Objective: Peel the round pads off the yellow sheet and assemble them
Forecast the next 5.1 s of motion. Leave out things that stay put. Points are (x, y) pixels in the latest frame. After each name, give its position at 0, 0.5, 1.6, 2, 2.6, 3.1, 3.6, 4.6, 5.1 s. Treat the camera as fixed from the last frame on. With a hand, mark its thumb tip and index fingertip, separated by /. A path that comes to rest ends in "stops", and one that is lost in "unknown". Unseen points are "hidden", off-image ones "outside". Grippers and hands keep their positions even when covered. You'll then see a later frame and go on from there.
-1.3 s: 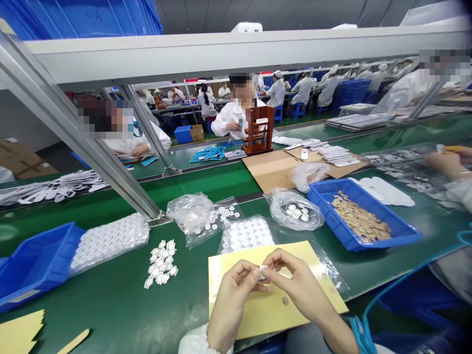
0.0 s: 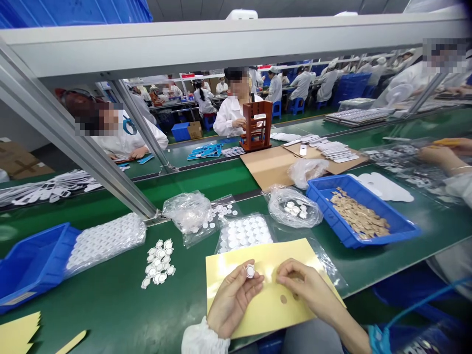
white round plastic housing: (250, 270) (250, 271) (252, 274) (254, 277) (252, 287) (251, 294) (253, 297) (238, 276) (242, 271)
tan round adhesive pad: (275, 279) (250, 271) hidden hidden (253, 287) (254, 293) (256, 295) (327, 240) hidden
left hand: (248, 268)/(253, 262) (248, 268)/(256, 261) (250, 270)/(257, 264) (250, 277)/(262, 274) (254, 291)/(254, 272) (256, 304)/(254, 284) (258, 308)/(254, 287) (237, 275)/(239, 267) (241, 271)/(242, 266)
right hand: (276, 276)/(280, 281) (252, 268)/(255, 273) (253, 271)/(254, 261) (253, 278)/(249, 274) (261, 283)/(257, 281) (259, 290)/(257, 295) (262, 293)/(260, 300) (332, 236)/(334, 235) (255, 231)/(255, 230)

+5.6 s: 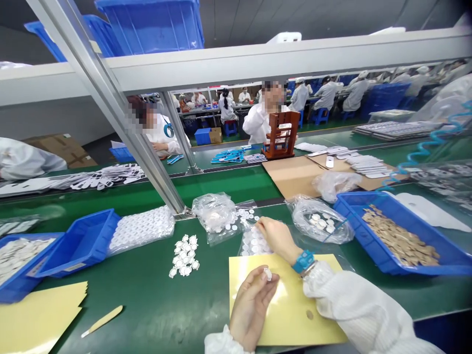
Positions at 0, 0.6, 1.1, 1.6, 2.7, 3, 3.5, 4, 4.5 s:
white round plastic housing: (268, 274) (248, 253) (241, 252) (272, 280) (276, 286) (277, 287) (279, 292) (277, 295) (273, 295)
white round plastic cap: hidden (256, 291) (266, 305) (285, 291) (279, 288) (280, 289) (282, 294) (280, 296) (275, 295)
left hand: (265, 273)/(265, 270) (247, 256)/(247, 248) (238, 255)/(239, 250) (269, 282)/(270, 270) (277, 289)/(283, 276) (278, 289)/(282, 275) (280, 292)/(285, 278) (283, 300)/(278, 281) (279, 305)/(272, 285)
right hand: (256, 226)/(258, 226) (256, 297)/(254, 283) (268, 309)/(265, 301) (287, 298)/(286, 288) (281, 296)/(279, 283) (281, 293)/(280, 283) (284, 298)/(281, 286) (287, 297)/(278, 291) (285, 297)/(272, 292)

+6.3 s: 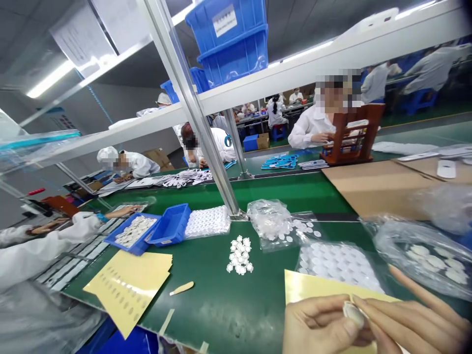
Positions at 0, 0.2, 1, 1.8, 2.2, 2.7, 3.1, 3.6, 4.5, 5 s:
white round plastic housing: (353, 314) (358, 319) (341, 310) (337, 306) (361, 306) (366, 310) (360, 309) (319, 274) (365, 311) (374, 321)
white round plastic cap: (358, 310) (371, 314) (376, 300) (321, 220) hidden hidden hidden hidden hidden hidden
white round plastic cap: hidden hidden hidden hidden hidden hidden hidden (344, 313) (387, 330) (381, 327)
left hand: (360, 327)/(359, 304) (358, 329)/(352, 306) (341, 309)/(336, 292) (337, 304)/(334, 297) (359, 307)/(353, 294) (367, 312)/(358, 300) (355, 306)/(354, 299) (317, 277)/(318, 267) (361, 312)/(360, 297) (375, 328)/(375, 310)

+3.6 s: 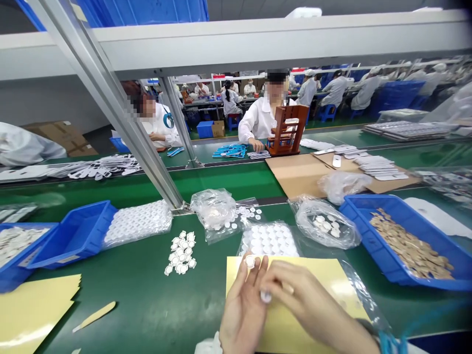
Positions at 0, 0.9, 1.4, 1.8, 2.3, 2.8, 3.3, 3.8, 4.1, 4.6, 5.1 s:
white round plastic housing: (250, 262) (275, 300) (281, 307) (280, 305) (277, 294) (297, 247) (323, 236) hidden hidden hidden hidden
white round plastic cap: (265, 296) (289, 314) (285, 312) (285, 310) (280, 294) (297, 247) (323, 236) hidden hidden hidden hidden
white round plastic housing: (192, 264) (192, 264) (192, 264) (192, 264) (192, 264) (192, 264) (192, 264) (198, 260) (199, 264) (228, 270) (285, 285)
left hand: (248, 265)/(249, 256) (271, 304)/(274, 284) (280, 317)/(284, 294) (280, 307)/(287, 290) (288, 297)/(283, 293) (226, 269)/(230, 266) (193, 264)/(192, 263) (200, 258)/(203, 256) (204, 263)/(201, 265) (233, 268)/(230, 264) (287, 287)/(284, 289)
right hand: (262, 278)/(265, 292) (295, 321)/(291, 314) (291, 310)/(284, 308) (292, 310)/(286, 305) (291, 297)/(280, 293) (298, 254)/(301, 244) (321, 242)/(323, 230) (305, 280)/(297, 268) (304, 283)/(295, 274) (317, 314)/(313, 310) (315, 317)/(320, 325)

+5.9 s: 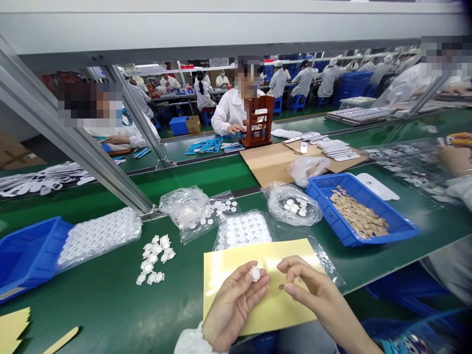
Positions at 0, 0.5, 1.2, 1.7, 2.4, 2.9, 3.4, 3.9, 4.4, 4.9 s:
white round plastic housing: (255, 273) (256, 285) (260, 288) (261, 291) (261, 293) stops
tan round adhesive pad: (282, 286) (258, 286) (260, 289) (262, 291) (262, 293) (262, 296) hidden hidden hidden hidden
left hand: (252, 274)/(255, 264) (257, 284)/(257, 272) (258, 287)/(260, 276) (260, 290)/(262, 279) (261, 294)/(261, 279) (260, 295)/(265, 287) (259, 297)/(260, 283) (259, 301)/(260, 287) (259, 304)/(260, 288) (266, 302)/(267, 287)
right hand: (284, 283)/(288, 292) (259, 280)/(265, 289) (263, 286)/(269, 293) (263, 290)/(270, 295) (262, 294)/(266, 286) (260, 290)/(250, 299) (270, 295)/(266, 302) (269, 297)/(266, 305) (274, 298)/(270, 306) (273, 289)/(271, 305)

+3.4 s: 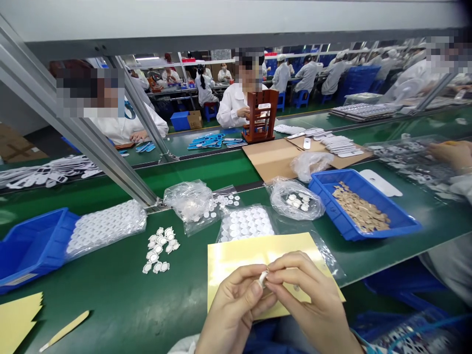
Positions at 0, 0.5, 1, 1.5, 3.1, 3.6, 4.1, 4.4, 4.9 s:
white round plastic housing: (263, 279) (263, 281) (265, 282) (265, 281) (244, 262) (237, 250) (231, 237) (228, 246) (237, 270)
white round plastic cap: hidden hidden hidden hidden hidden hidden (237, 272) (234, 287) (238, 277)
left hand: (265, 281)/(265, 269) (265, 285)/(265, 272) (265, 287)/(265, 274) (272, 286)/(272, 274) (239, 259)/(245, 255) unknown
right hand: (274, 280)/(271, 286) (274, 282)/(271, 288) (279, 283)/(276, 289) (278, 275)/(276, 289) (271, 217)/(271, 217) (233, 214)/(235, 215) (227, 277)/(230, 265) (243, 286)/(236, 284) (245, 275)/(239, 274)

